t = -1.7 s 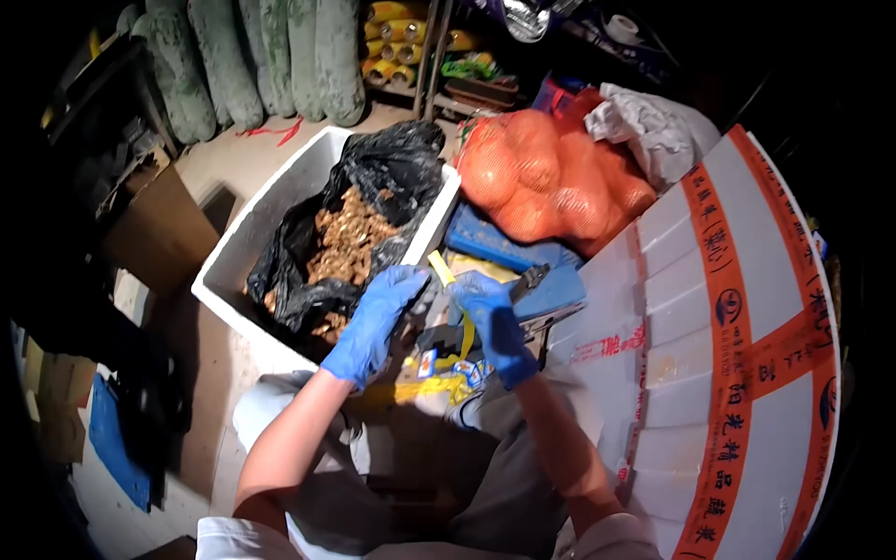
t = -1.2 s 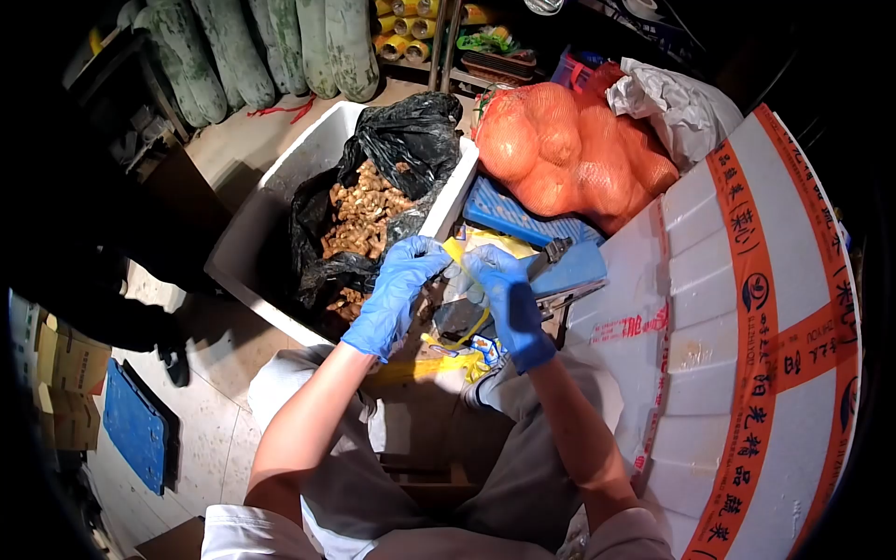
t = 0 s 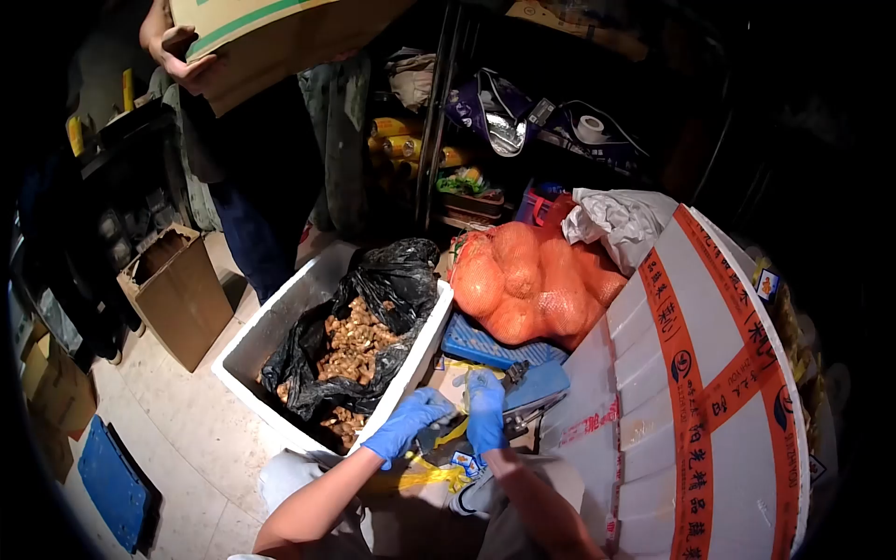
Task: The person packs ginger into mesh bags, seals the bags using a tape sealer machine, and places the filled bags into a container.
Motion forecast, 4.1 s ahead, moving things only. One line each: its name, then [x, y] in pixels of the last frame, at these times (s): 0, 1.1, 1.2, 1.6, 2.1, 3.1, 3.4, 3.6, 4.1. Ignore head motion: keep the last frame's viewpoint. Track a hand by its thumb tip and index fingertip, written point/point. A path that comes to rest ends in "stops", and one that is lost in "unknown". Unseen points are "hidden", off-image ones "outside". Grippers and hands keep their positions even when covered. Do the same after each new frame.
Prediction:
yellow mesh bag: [459, 386] [458, 378] [451, 383] [441, 391] [387, 405] [397, 421] [406, 410] [412, 395] [403, 416]
white foam box: [336, 344] [337, 397] [334, 406] stops
black plastic bag of ginger: [357, 333] [358, 369] [358, 379] [347, 374] stops
left hand: [450, 411]/[444, 410] [390, 504]/[366, 506] [395, 518]/[370, 519] [389, 426]/[397, 427] [392, 418]/[396, 406] [400, 417]/[404, 417] [395, 410]/[404, 405] [380, 405]/[388, 399] [380, 395]/[386, 397]
right hand: [473, 378]/[463, 382] [465, 374]/[459, 385] [461, 378]/[456, 387] [452, 386]/[449, 394] [384, 404]/[385, 408] [404, 417]/[407, 419] [424, 402]/[416, 408] [439, 395]/[425, 394] [425, 405]/[420, 402]

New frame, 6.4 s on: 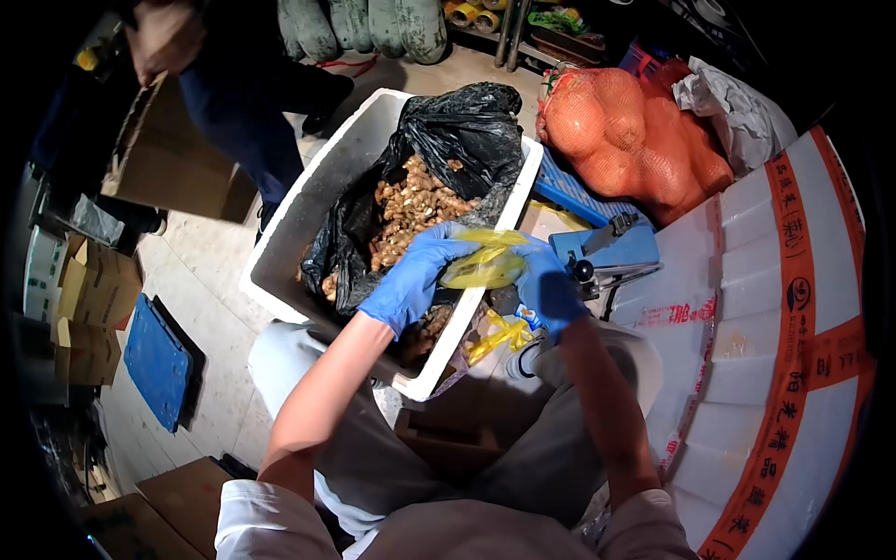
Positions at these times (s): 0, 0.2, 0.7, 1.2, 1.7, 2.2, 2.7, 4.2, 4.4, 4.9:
yellow mesh bag: [483, 260] [486, 255] [494, 259] [511, 254] [474, 299] [435, 290] [343, 263] [246, 264] [238, 266] [245, 265]
large branched ginger root: hidden hidden hidden hidden hidden hidden hidden [260, 299] [260, 299] [305, 289]
black plastic bag of ginger: [413, 196] [413, 196] [413, 196] [413, 196] [413, 196] [413, 196] [413, 196] [354, 224] [374, 213] [314, 234]
left hand: [475, 245]/[478, 237] [467, 249]/[463, 236] [469, 244]/[493, 245] [480, 251]/[509, 251] [482, 315]/[497, 278] [474, 276]/[481, 251] [358, 176]/[357, 167] [241, 193]/[247, 197] [232, 198]/[235, 206] [245, 193]/[253, 200]
right hand: [510, 266]/[508, 249] [512, 272]/[513, 247] [535, 235]/[514, 225] [553, 234]/[525, 227] [487, 298]/[474, 279] [421, 325]/[405, 330] [406, 374]/[393, 363] [400, 305]/[400, 302] [450, 231]/[446, 214] [368, 272]/[368, 271]

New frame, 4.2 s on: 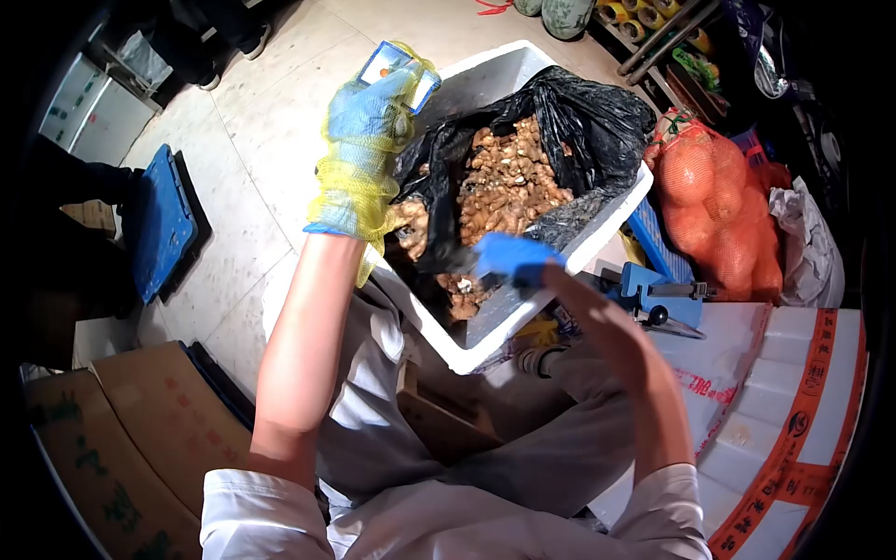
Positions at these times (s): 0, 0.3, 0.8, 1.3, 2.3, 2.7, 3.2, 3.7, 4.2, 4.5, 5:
yellow mesh bag: [364, 157] [353, 155] [364, 158] [385, 156] [393, 161] [358, 142] [355, 142] [345, 144] [326, 139] [343, 138] [468, 174]
large branched ginger root: [407, 227] [407, 227] [416, 218] [429, 258] hidden hidden hidden hidden [232, 34] outside hidden
black plastic bag of ginger: [515, 175] [510, 166] [490, 168] stops
left hand: [409, 68]/[403, 77] [390, 67]/[387, 80] [412, 71]/[411, 85] [438, 76]/[435, 93] [461, 110]/[468, 80] [411, 73]/[425, 54] [407, 73]/[415, 36] [374, 67]/[379, 31] [327, 53]/[345, 49] [377, 48]/[405, 38] [572, 183]/[565, 114]
right hand: [484, 269]/[483, 266] [551, 215]/[552, 196] [444, 214]/[444, 213] [442, 239]/[442, 244] [515, 106]/[522, 99] [510, 86]/[524, 79] [495, 76]/[516, 61] [502, 73]/[526, 55] [490, 91]/[495, 56] [587, 84]/[579, 85] [693, 201]/[690, 186]

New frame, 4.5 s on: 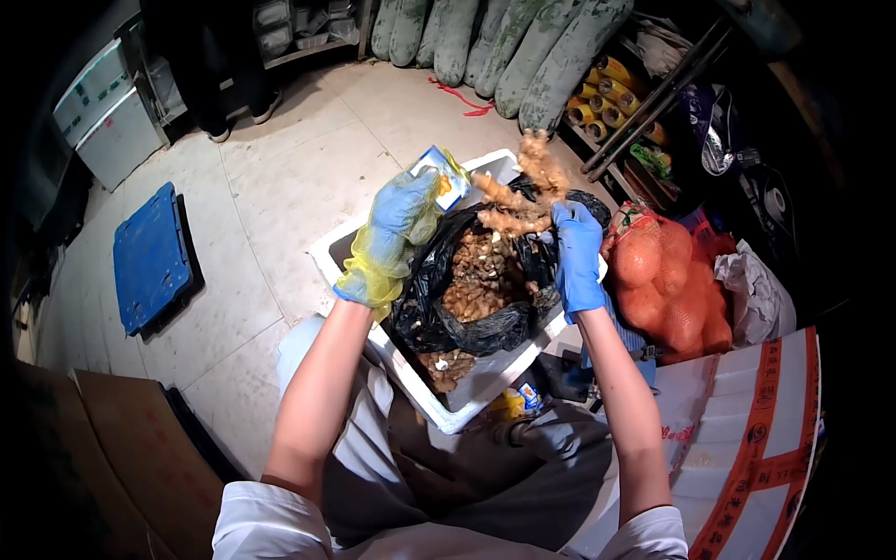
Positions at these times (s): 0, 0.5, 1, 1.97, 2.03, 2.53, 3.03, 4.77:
yellow mesh bag: [396, 231] [482, 267] [503, 283] [530, 368] [537, 379] [546, 395] [534, 371] [553, 323]
large branched ginger root: [524, 193] [596, 253] [594, 308] [576, 392] [574, 398] [593, 409] [585, 403] [590, 293]
left hand: [432, 172]/[445, 165] [546, 273]/[543, 227] [554, 308]/[552, 263] [564, 377]/[584, 365] [566, 393]/[588, 380] [572, 413]/[587, 398] [576, 396]/[584, 390] [579, 289]/[577, 259]
right hand: [557, 202]/[551, 202] [628, 278]/[627, 269] [622, 308]/[628, 291] [619, 317]/[587, 318] [591, 320]/[563, 321] [538, 322]/[520, 317] [551, 320]/[545, 309] [599, 365]/[594, 355]

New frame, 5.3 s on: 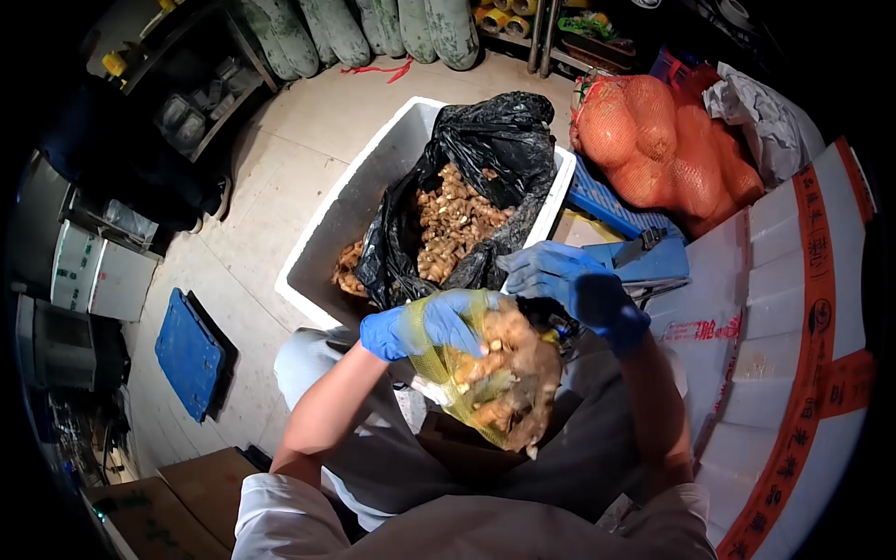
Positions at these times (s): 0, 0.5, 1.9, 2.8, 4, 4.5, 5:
yellow mesh bag: [455, 357] [450, 389] [487, 305] [436, 196] [435, 204] [491, 231] [508, 263]
large branched ginger root: [507, 378] [488, 429] [483, 312] [432, 192] [432, 203] [455, 233] [461, 261]
left hand: [485, 350]/[510, 303] [472, 403]/[509, 378] [467, 290]/[479, 269] [392, 200]/[405, 182] [383, 208]/[401, 192] [408, 221]/[423, 205] [422, 238]/[435, 216]
right hand: [538, 274]/[513, 270] [453, 322]/[442, 314] [528, 248]/[518, 238] [551, 229]/[549, 219] [490, 252]/[496, 239] [645, 213]/[639, 208] [564, 248]/[552, 221]

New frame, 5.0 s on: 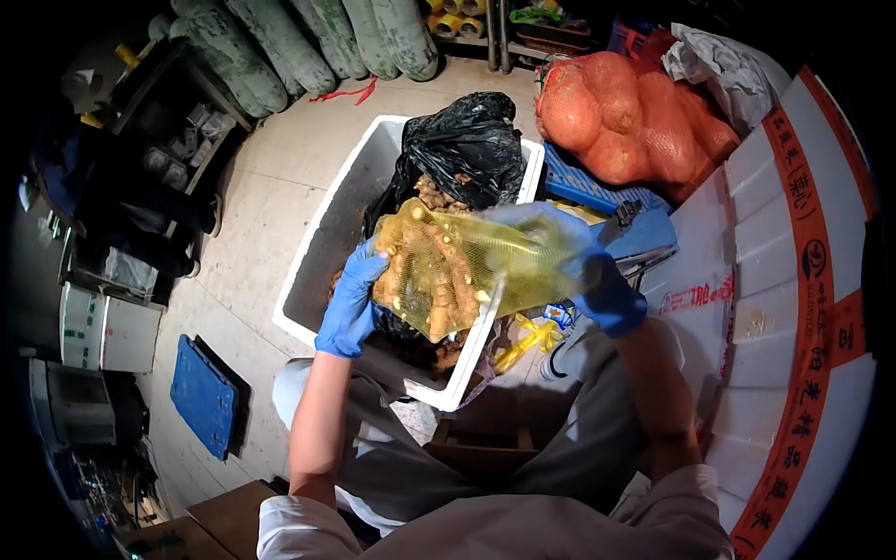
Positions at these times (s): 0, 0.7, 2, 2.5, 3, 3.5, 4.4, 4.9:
yellow mesh bag: [469, 263] [439, 221] [484, 353] [495, 430] [510, 359] [517, 407] [562, 327] [580, 312]
large branched ginger root: [427, 269] [413, 237] [478, 393] [498, 387] [523, 378] [523, 423] hidden hidden
left hand: [385, 254]/[397, 230] [374, 243]/[383, 220] [504, 336]/[515, 304] [547, 392]/[553, 370] [460, 356]/[465, 325] [506, 353]/[510, 321] [566, 304]/[559, 313] [592, 247]/[585, 248]
right hand: [518, 239]/[504, 216] [577, 198]/[526, 193] [502, 297]/[513, 286] [449, 347]/[436, 322] [548, 338]/[535, 320] [544, 481]/[564, 449] [555, 326]/[565, 330] [578, 271]/[581, 274]

